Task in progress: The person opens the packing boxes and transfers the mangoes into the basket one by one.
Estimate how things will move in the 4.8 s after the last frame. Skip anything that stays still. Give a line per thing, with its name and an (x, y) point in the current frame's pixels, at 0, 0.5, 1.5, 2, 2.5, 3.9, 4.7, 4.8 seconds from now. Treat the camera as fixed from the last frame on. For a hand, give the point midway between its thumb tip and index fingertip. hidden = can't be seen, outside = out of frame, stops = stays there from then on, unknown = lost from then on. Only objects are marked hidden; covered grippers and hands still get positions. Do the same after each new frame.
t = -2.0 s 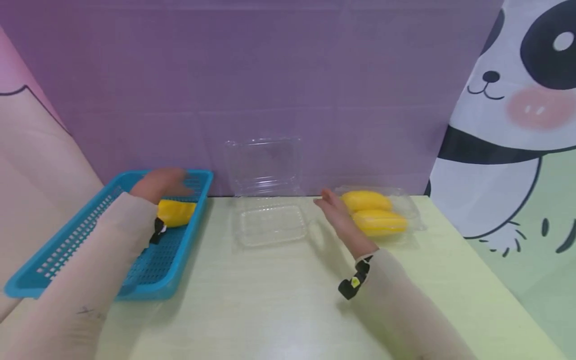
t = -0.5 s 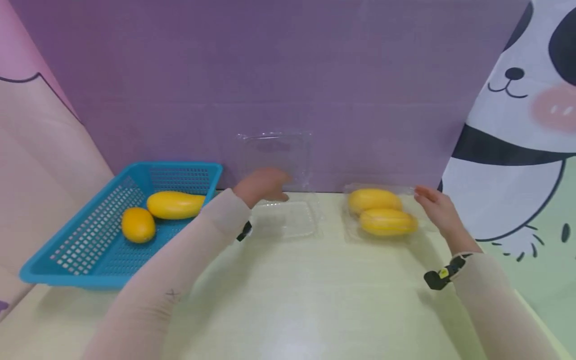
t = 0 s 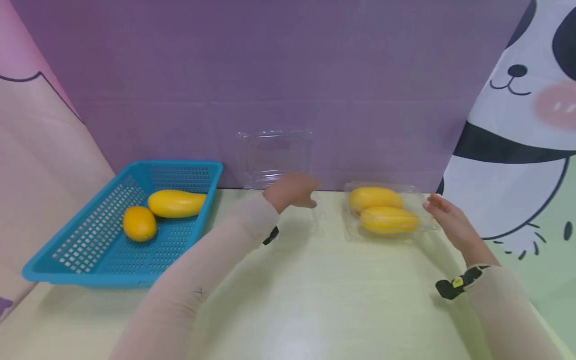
left hand: (317, 202) (341, 206) (365, 217) (362, 220) (362, 221) (374, 225) (377, 227) unknown
right hand: (430, 198) (428, 213) (423, 217) stops

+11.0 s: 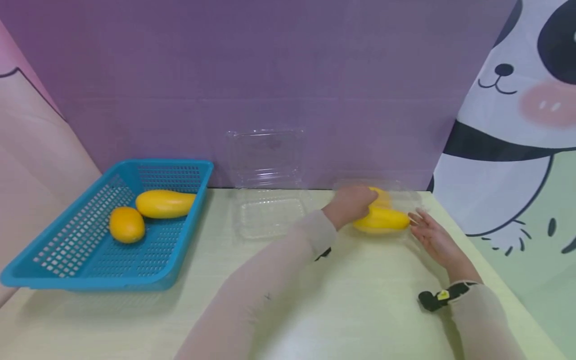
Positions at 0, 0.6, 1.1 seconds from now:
left hand: (371, 205) (360, 173) (353, 163)

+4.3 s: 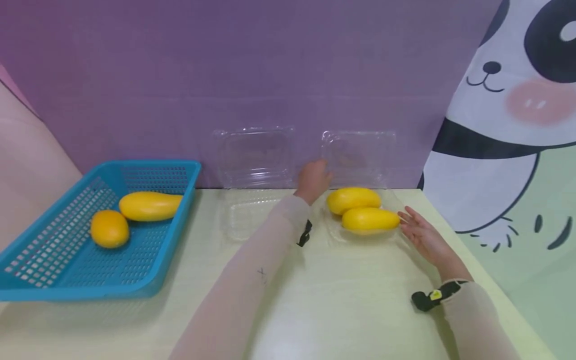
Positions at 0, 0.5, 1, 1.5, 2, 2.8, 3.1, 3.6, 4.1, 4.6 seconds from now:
yellow mango: (371, 219) (371, 219) (371, 219) (371, 221) (372, 221) (373, 222) (372, 222) (373, 219) (369, 216) (363, 209)
left hand: (332, 170) (360, 191) (374, 207) (375, 217) (374, 221) (374, 226) (373, 225) (374, 222) (369, 219) (362, 211)

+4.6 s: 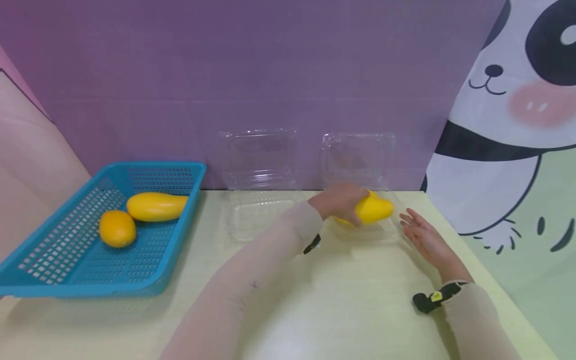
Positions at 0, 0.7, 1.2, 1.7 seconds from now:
yellow mango: (365, 210) (339, 200) (317, 196) (291, 191)
left hand: (364, 213) (338, 202) (316, 200) (291, 194)

